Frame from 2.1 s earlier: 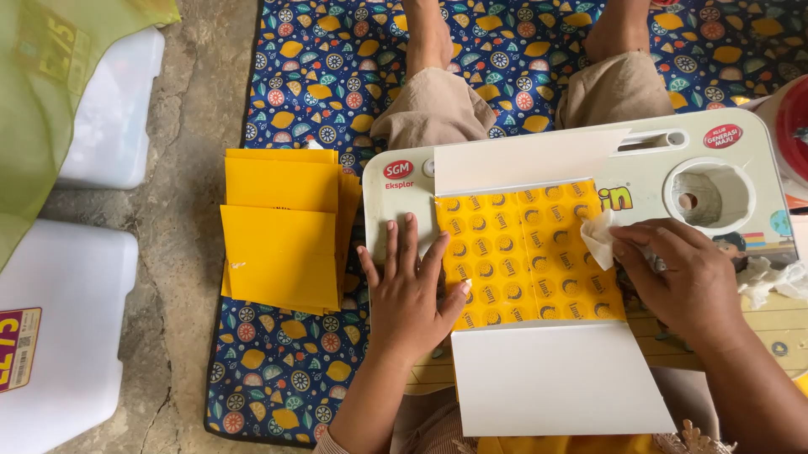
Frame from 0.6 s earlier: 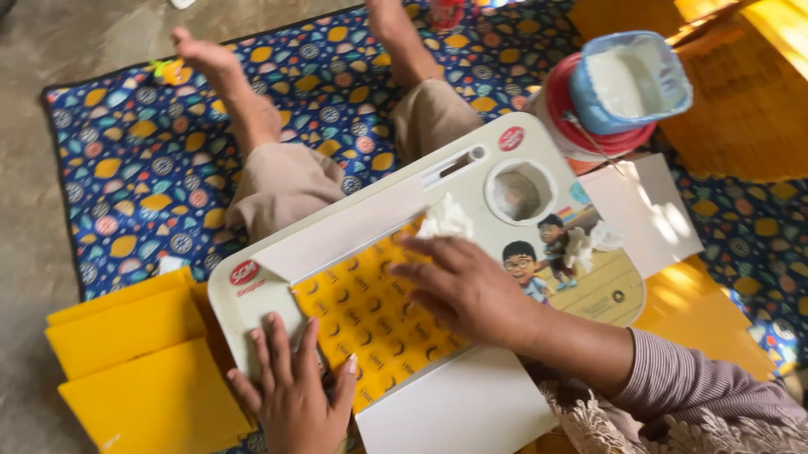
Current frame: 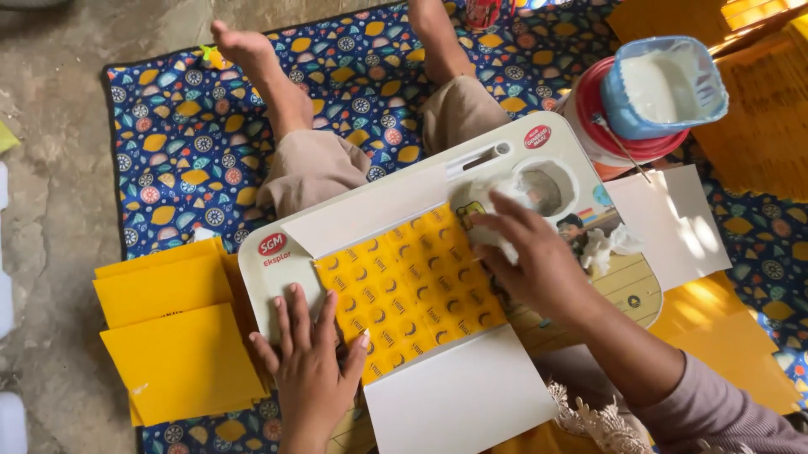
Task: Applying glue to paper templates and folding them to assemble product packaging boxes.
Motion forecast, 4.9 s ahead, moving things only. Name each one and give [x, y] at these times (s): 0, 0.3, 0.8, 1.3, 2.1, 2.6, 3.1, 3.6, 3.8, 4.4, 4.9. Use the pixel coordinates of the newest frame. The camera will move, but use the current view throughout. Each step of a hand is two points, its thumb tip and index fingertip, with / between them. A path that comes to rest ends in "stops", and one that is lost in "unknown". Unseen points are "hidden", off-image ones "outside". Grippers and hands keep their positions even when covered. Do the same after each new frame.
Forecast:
yellow patterned box template with white flaps: [410, 290] [410, 290] [429, 282] [435, 271] [434, 271] [434, 278] [417, 282] [405, 286] [403, 288] [391, 287] [390, 291]
small glue brush: [621, 149] [621, 149] [621, 149] [660, 116] [694, 81] [670, 94] [512, 159] [438, 170] [424, 149] [433, 197] [411, 143]
crumpled white tissue: [499, 202] [509, 169] stops
left hand: [364, 338]/[330, 294] [365, 340]/[330, 302] [360, 323]/[369, 306] [360, 288]/[361, 257] [362, 297]/[367, 253] [383, 292]/[381, 251] [387, 289]/[377, 245] [383, 291]/[372, 246] stops
right hand: [486, 255]/[474, 222] [650, 204]/[649, 183] [626, 169]/[649, 149] [673, 146]/[673, 138] [716, 103]/[708, 99] [704, 106]/[694, 107] [550, 171]/[543, 161] [475, 172]/[472, 166] [460, 145]/[455, 143] [480, 196]/[474, 193] [451, 138]/[444, 135]

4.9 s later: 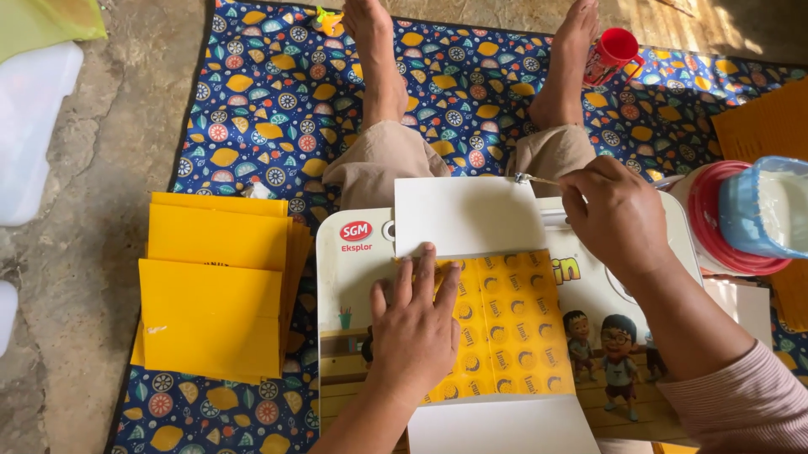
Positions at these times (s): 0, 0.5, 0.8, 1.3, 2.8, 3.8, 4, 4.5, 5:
small glue brush: [543, 180] [481, 190] [437, 191] [423, 188] [546, 209] [564, 240] [567, 220] [568, 247] [523, 248]
right hand: [575, 187]/[567, 182] [507, 196]/[502, 191] [461, 197]/[457, 194] [452, 192]/[446, 188] [584, 214]/[582, 213] [601, 239]/[597, 236] [608, 226]/[604, 221] [606, 248]/[607, 251] [559, 247]/[555, 250]

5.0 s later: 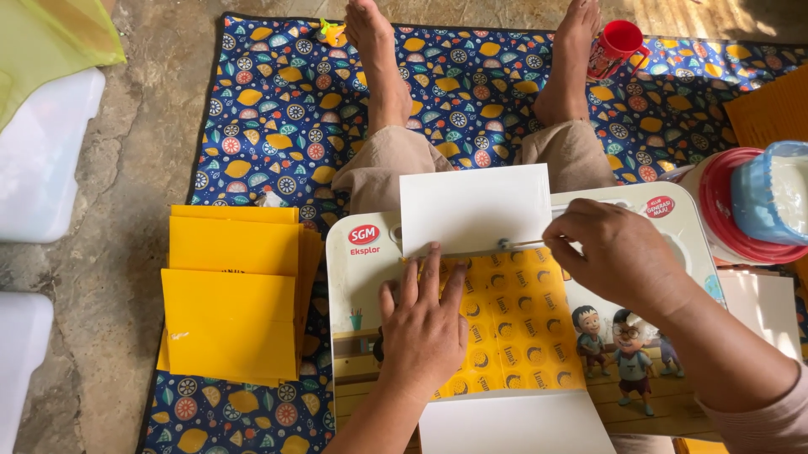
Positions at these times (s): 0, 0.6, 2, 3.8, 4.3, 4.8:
small glue brush: [524, 242] [466, 246] [515, 221] outside [701, 187] [560, 157]
left hand: [455, 308]/[457, 266] [459, 310]/[459, 264] [448, 318]/[454, 279] [488, 331]/[473, 288] [486, 312]/[469, 275] [483, 309]/[464, 271]
right hand: [560, 240]/[556, 243] [499, 241]/[496, 243] [554, 235]/[548, 230] outside [747, 251]/[740, 237] [593, 175]/[591, 171]

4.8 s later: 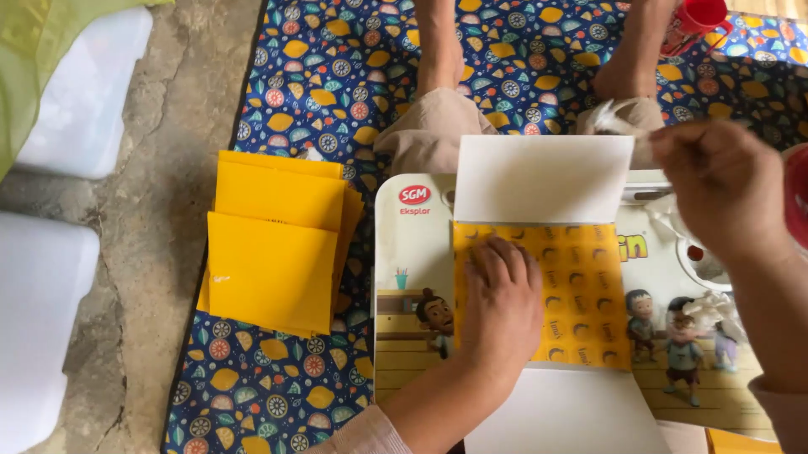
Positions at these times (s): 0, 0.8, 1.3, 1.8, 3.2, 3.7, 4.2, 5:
yellow patterned box template with white flaps: [539, 295] [540, 289] [541, 288] [542, 288] [543, 294] [544, 300] [531, 316] [578, 331]
small glue brush: [627, 129] [494, 143] [489, 181] [486, 198] [496, 133] [569, 195] outside outside
left hand: [523, 282]/[508, 242] [529, 282]/[512, 246] [529, 280]/[513, 244] [529, 282]/[514, 245] [528, 288]/[514, 246] [523, 283]/[515, 250] [509, 270]/[496, 249] [641, 210]/[557, 222]
right hand: [662, 150]/[660, 146] [532, 147]/[531, 146] [526, 182]/[520, 177] [525, 207]/[517, 195] [530, 139]/[525, 134] [621, 217]/[609, 204] outside outside

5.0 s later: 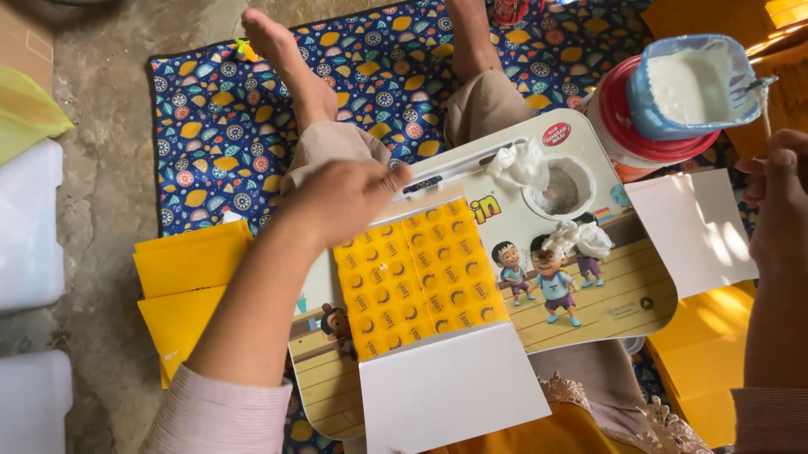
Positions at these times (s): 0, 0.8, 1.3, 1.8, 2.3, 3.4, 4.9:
yellow patterned box template with white flaps: [419, 280] [437, 278] [421, 289] [426, 287] [428, 281] [430, 286] [428, 274]
small glue brush: [766, 116] [681, 129] [702, 126] [690, 133] [664, 149] [530, 294] [599, 273]
left hand: [411, 169]/[386, 198] [437, 260]/[431, 239] [430, 217]/[419, 201] [456, 250]/[429, 190] [470, 264]/[474, 219] [473, 238]/[481, 234] [360, 256]/[359, 214]
right hand: [780, 151]/[777, 137] [702, 164]/[710, 147] [719, 163]/[731, 150] [705, 170]/[713, 159] [676, 193]/[678, 173] [555, 323]/[544, 305] [625, 323]/[619, 293]

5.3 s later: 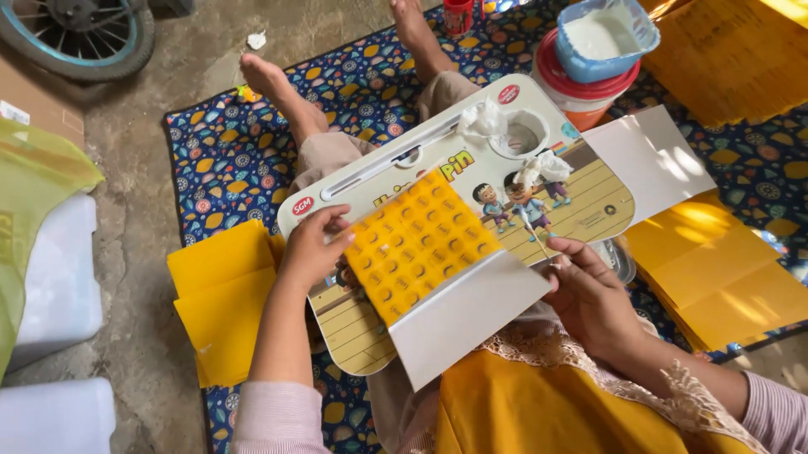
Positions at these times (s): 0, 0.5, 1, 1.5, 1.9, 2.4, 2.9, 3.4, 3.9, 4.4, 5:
yellow patterned box template with white flaps: [420, 248] [377, 243] [409, 274] [406, 276] [402, 276] [406, 272] [394, 287] [394, 284] [388, 285] [387, 285] [380, 281]
small glue brush: [533, 232] [439, 63] [562, 6] [608, 60] [631, 54] [608, 63] [478, 178] [437, 187] [403, 154] [334, 179] [306, 214]
left hand: [354, 242]/[348, 212] [377, 334]/[313, 301] [289, 316]/[270, 292] [366, 231]/[363, 212] [365, 229]/[365, 219] [348, 268]/[318, 248] [381, 271]/[370, 239] [382, 271]/[368, 238] [379, 272]/[365, 238] [376, 274]/[366, 241] [374, 270]/[353, 241]
right hand: [566, 261]/[555, 235] [453, 80]/[441, 64] [606, 17]/[600, 9] [635, 50]/[628, 51] [658, 56]/[645, 64] [638, 69]/[629, 73] [507, 180]/[499, 176] [463, 180]/[460, 178] [430, 147]/[424, 144] [354, 166]/[349, 166] [332, 198]/[321, 199]

